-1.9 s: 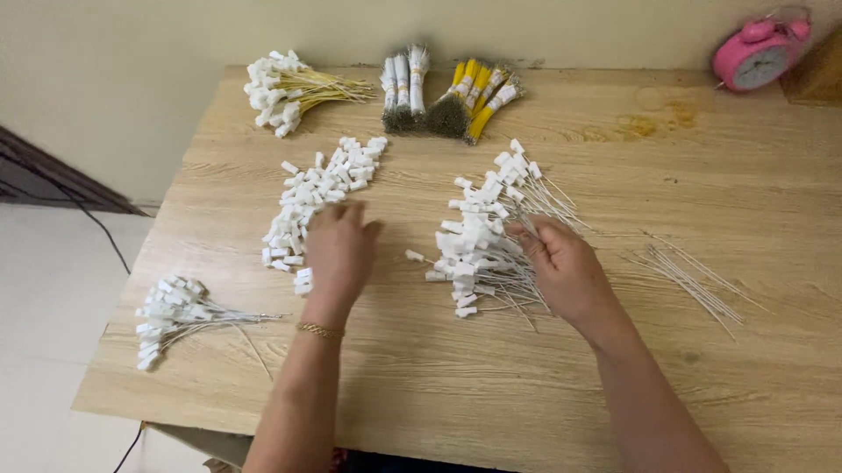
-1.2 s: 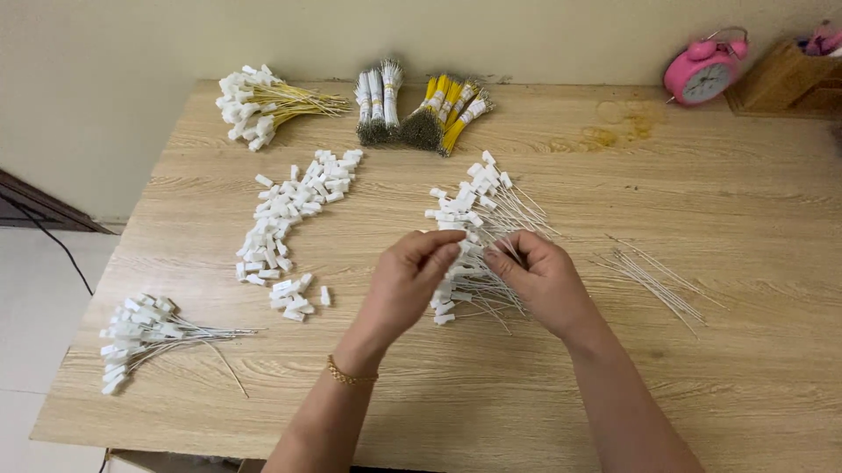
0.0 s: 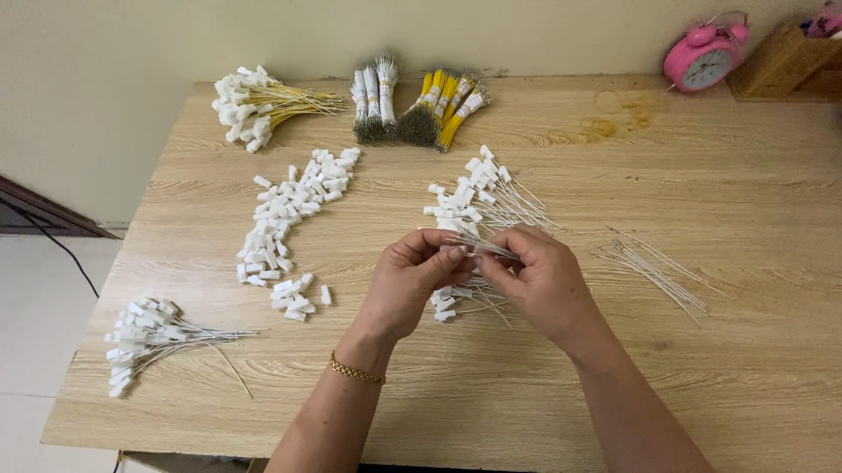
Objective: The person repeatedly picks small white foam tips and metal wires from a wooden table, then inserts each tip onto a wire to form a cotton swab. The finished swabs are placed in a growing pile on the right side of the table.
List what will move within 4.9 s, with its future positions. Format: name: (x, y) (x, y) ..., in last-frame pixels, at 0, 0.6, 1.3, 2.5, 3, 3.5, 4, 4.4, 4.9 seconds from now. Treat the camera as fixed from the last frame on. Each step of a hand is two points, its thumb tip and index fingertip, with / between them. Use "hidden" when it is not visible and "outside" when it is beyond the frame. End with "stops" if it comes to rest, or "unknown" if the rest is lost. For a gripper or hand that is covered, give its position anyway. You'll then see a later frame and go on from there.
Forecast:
handful of thin white wires: (492, 247) (483, 251) (506, 222) (501, 247) (494, 240) (500, 235) (496, 236) (500, 240) (490, 232)
left hand: (452, 250)/(458, 243) (457, 252)/(463, 245) (333, 294)/(321, 302) (445, 247)/(451, 243) (453, 246)/(456, 246) (453, 241)/(455, 238) (447, 247)/(455, 238) (448, 244)/(457, 236) (409, 250)/(400, 223)
right hand: (480, 261)/(485, 257) (473, 260)/(475, 256) (500, 230)/(498, 232) (491, 256)/(488, 263) (473, 251)/(471, 246) (480, 244)/(475, 245) (482, 252)/(484, 248) (480, 250)/(485, 253) (484, 245)/(488, 261)

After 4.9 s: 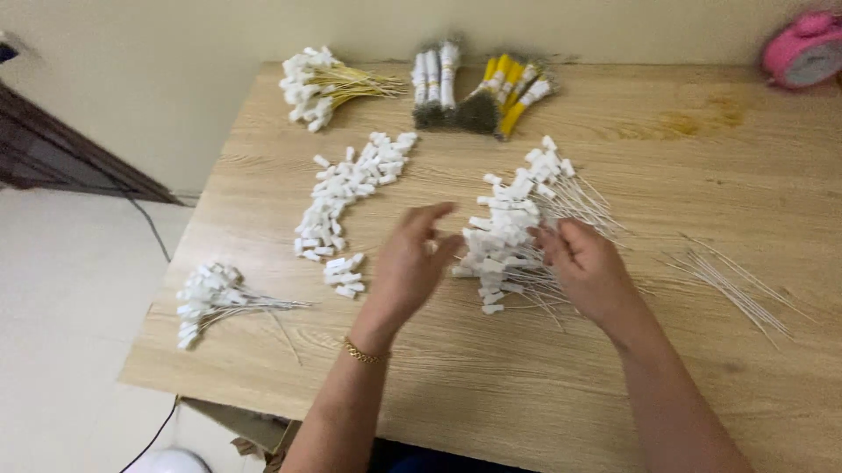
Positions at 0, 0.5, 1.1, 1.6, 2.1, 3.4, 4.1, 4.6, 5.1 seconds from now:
handful of thin white wires: (550, 226) (569, 215) (560, 226) (573, 232) (564, 232) (555, 229) (589, 231) (576, 237) (572, 238)
left hand: (463, 238)/(455, 209) (370, 249)/(362, 251) (516, 221)/(523, 211) (514, 225)/(528, 217) (496, 215)/(502, 214) (386, 275)/(361, 239) (423, 252)/(419, 235) (445, 231)/(439, 225) (506, 218)/(507, 209)
right hand: (542, 239)/(544, 255) (562, 229)/(566, 225) (554, 234)/(548, 227) (554, 237)/(548, 234) (546, 241)/(550, 242) (544, 234)/(541, 225) (570, 239)/(570, 227) (549, 246)/(545, 239) (551, 241)/(549, 237)

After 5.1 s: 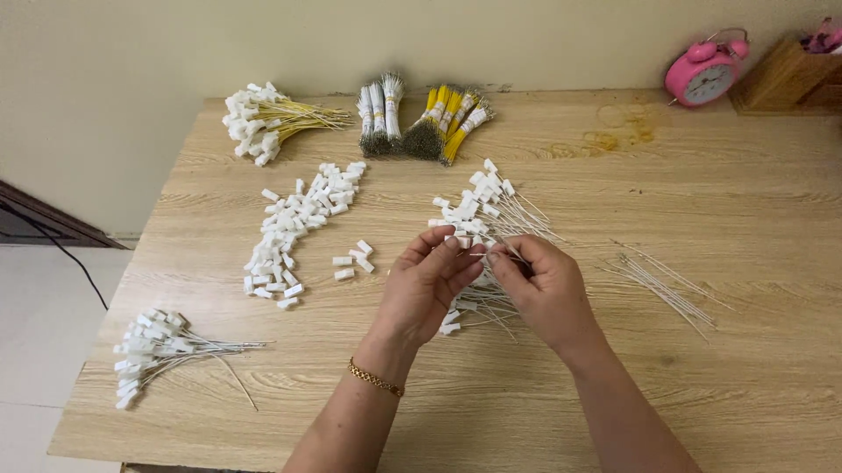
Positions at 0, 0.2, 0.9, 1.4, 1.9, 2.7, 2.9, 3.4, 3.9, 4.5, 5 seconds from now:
handful of thin white wires: (512, 254) (510, 250) (500, 255) (488, 254) (506, 232) (492, 255) (499, 255) (512, 251) (505, 254) (502, 267) (506, 255)
left hand: (450, 240)/(451, 231) (451, 243)/(453, 235) (453, 250)/(449, 240) (456, 261)/(452, 244) (366, 242)/(354, 240) (465, 254)/(468, 253) (459, 248)/(467, 254) (455, 250)/(466, 249) (447, 246)/(460, 248) (456, 251)/(465, 253) (362, 251)/(357, 227)
right hand: (493, 258)/(492, 254) (491, 256)/(493, 253) (484, 259)/(486, 251) (478, 261)/(477, 263) (496, 239)/(499, 228) (484, 263)/(483, 252) (485, 261)/(482, 253) (493, 259)/(489, 252) (484, 262)/(487, 257) (482, 271)/(484, 266) (500, 244)/(488, 241)

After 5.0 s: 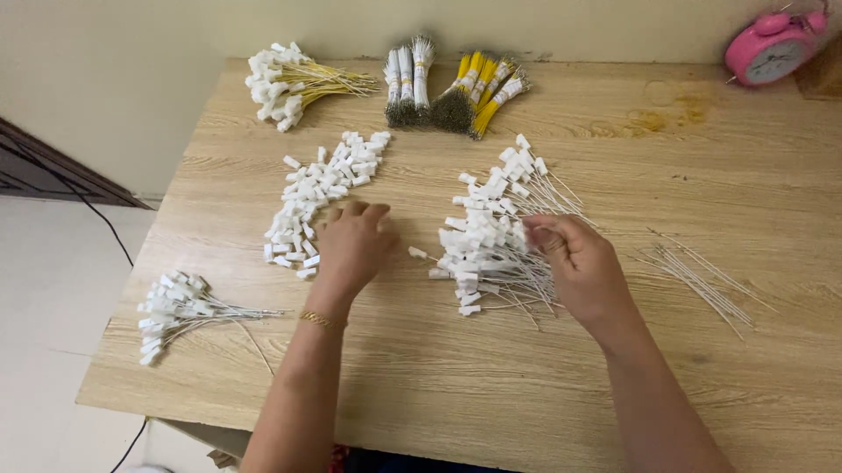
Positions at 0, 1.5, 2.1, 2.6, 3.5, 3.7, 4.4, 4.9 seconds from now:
small white tip: hidden (494, 233) (500, 235) (499, 234) (531, 224) hidden hidden hidden
small white tip: hidden (376, 227) (376, 227) (376, 227) hidden hidden (496, 238) (492, 239)
left hand: (388, 227)/(383, 201) (485, 224)/(497, 212) (481, 225)/(489, 225) (481, 227)/(485, 227) (382, 229)/(355, 224) (390, 220)/(383, 208) (491, 249)/(499, 231) (483, 246)/(492, 233)
right hand: (537, 229)/(523, 225) (523, 248)/(522, 243) (515, 249)/(518, 242) (515, 249)/(520, 247) (531, 227)/(524, 224) (532, 236)/(531, 238) (521, 253)/(519, 246) (518, 256)/(520, 251)

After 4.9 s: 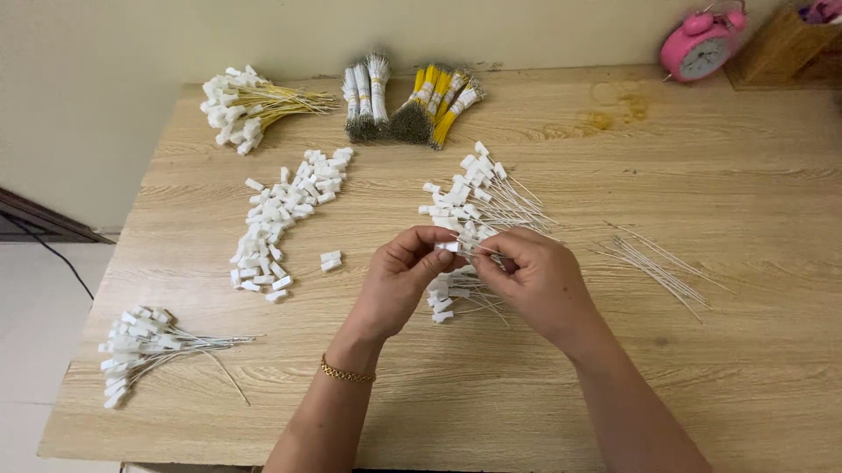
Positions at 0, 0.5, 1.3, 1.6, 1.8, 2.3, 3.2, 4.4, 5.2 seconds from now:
small white tip: (330, 265) (330, 265) (330, 265) (330, 265) (330, 265) (371, 257) (452, 241) (446, 249) (446, 252)
left hand: (444, 253)/(452, 239) (447, 253)/(456, 241) (448, 254)/(456, 244) (447, 252)/(458, 241) (454, 253)/(463, 242) (339, 263)/(328, 235) (440, 237)/(450, 227) (424, 233)/(445, 248) (427, 236)/(437, 245)
right hand: (477, 259)/(479, 255) (480, 264)/(482, 259) (471, 260)/(473, 257) (473, 256)/(477, 252) (469, 254)/(473, 254) (471, 246)/(463, 240) (484, 254)/(482, 245) (469, 262)/(475, 253) (473, 264)/(479, 259)

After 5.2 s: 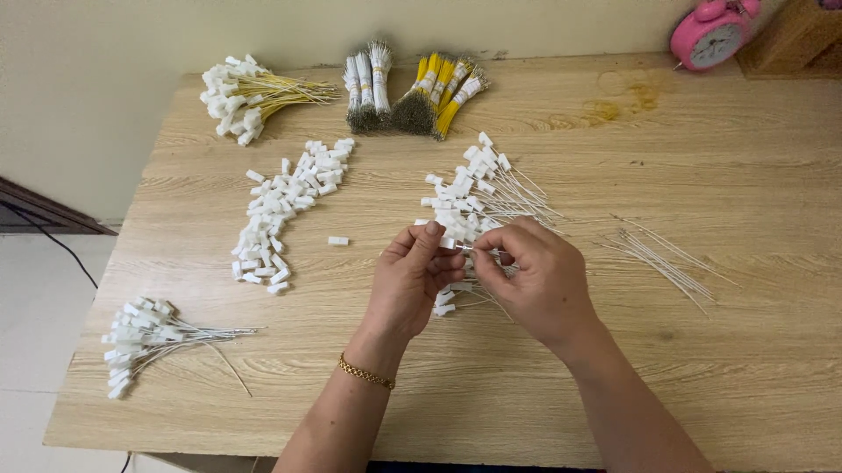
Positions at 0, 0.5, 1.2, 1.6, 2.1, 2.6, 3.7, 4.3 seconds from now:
bunch of thin white wires: (664, 261) (664, 261) (664, 261) (665, 259) (679, 233) (668, 232) (715, 204) (603, 215)
small white tip: (447, 243) (453, 241) (518, 230) hidden hidden hidden hidden hidden
small white tip: (338, 240) (338, 240) (344, 244) (347, 246) (374, 257) (386, 276) (423, 304) hidden
left hand: (428, 226)/(438, 235) (435, 225)/(441, 237) (346, 247)/(345, 224) (341, 251)/(341, 243) (376, 264)/(373, 250) (388, 285)/(386, 269) (413, 311)/(420, 294) (447, 252)/(456, 237)
right hand: (474, 255)/(481, 250) (475, 256)/(476, 249) (555, 219)/(557, 210) (639, 271)/(670, 253) (675, 235)/(677, 244) (654, 235)/(667, 238) (698, 199)/(682, 196) (586, 204)/(568, 204)

